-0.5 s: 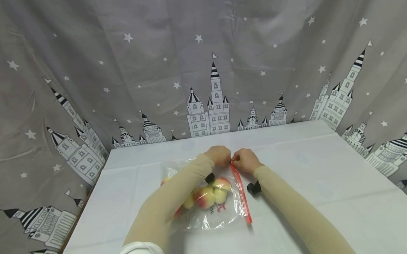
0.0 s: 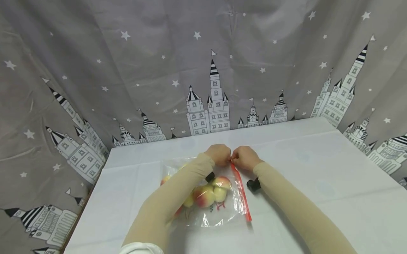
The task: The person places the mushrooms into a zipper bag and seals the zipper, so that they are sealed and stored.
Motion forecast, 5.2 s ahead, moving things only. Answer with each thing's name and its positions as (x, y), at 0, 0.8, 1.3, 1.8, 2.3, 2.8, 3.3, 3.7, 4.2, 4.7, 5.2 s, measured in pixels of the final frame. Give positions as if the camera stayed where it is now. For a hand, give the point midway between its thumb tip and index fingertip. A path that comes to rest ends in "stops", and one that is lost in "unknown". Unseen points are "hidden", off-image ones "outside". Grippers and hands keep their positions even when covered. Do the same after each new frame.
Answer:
left hand: (217, 160) (219, 161) (220, 166) (220, 169) stops
right hand: (225, 161) (227, 166) (228, 168) (228, 171) (229, 174) (229, 179) (230, 185) (231, 188) (232, 193) (234, 201) (237, 213)

